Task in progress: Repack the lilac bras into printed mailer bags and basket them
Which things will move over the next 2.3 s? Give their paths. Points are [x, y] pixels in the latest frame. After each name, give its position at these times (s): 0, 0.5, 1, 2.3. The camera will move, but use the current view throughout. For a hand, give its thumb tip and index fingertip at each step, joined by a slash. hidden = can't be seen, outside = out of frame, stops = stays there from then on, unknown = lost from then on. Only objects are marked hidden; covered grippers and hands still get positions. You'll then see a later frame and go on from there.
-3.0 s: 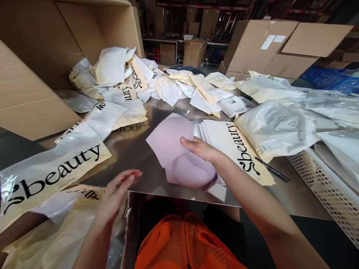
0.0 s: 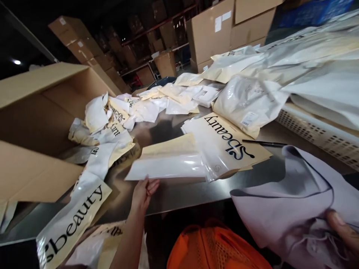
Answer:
lilac bra: hidden hidden [233, 211] [228, 187]
cream printed mailer bag: [168, 159] [171, 166] [171, 164] [180, 174]
left hand: [150, 176]/[151, 178] [157, 198]/[161, 192] [156, 195]/[157, 195] [157, 208]/[163, 207]

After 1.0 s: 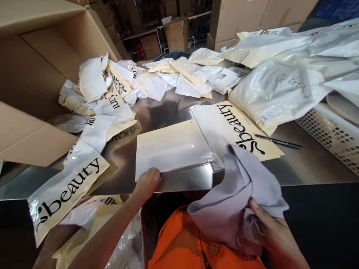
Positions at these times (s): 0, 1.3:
lilac bra: [238, 202] [242, 180]
cream printed mailer bag: [174, 148] [183, 159]
left hand: [157, 176]/[158, 175] [160, 189]/[165, 188]
right hand: [246, 201]/[244, 192] [236, 170]/[234, 168]

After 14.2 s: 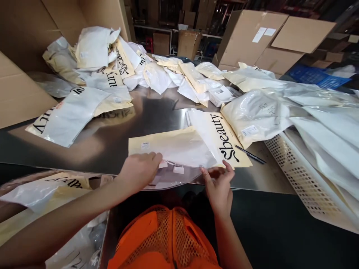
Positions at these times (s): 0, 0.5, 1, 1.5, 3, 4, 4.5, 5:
cream printed mailer bag with barcode label: [171, 155] [177, 150] [152, 157] [135, 159] [126, 161] stops
lilac bra: [173, 176] [160, 177] [168, 157] [174, 140] [154, 149] [130, 122] [150, 154] [155, 149]
left hand: [156, 162]/[154, 165] [154, 147]/[151, 149] [131, 136]/[128, 137] [130, 187]/[135, 166] [85, 186]/[80, 178] unknown
right hand: [204, 169]/[220, 163] [171, 167]/[161, 162] unknown

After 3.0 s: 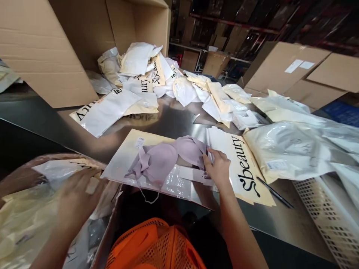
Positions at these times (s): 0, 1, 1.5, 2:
lilac bra: [171, 158] [156, 129] [166, 163] [176, 161]
right hand: [206, 155]/[207, 150] [276, 125]/[267, 125] unknown

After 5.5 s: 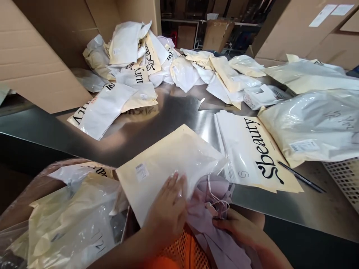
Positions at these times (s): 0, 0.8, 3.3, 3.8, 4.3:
cream printed mailer bag with barcode label: [168, 168] [169, 185] [177, 163] [200, 156] [200, 163]
lilac bra: [213, 220] [227, 254] [213, 238] hidden hidden
left hand: [184, 205]/[187, 201] [203, 235]/[203, 232] [183, 186]/[181, 192] [186, 188]/[181, 190] [175, 180]/[162, 193]
right hand: [213, 219]/[211, 220] [212, 222]/[204, 217] [204, 210]/[201, 210] unknown

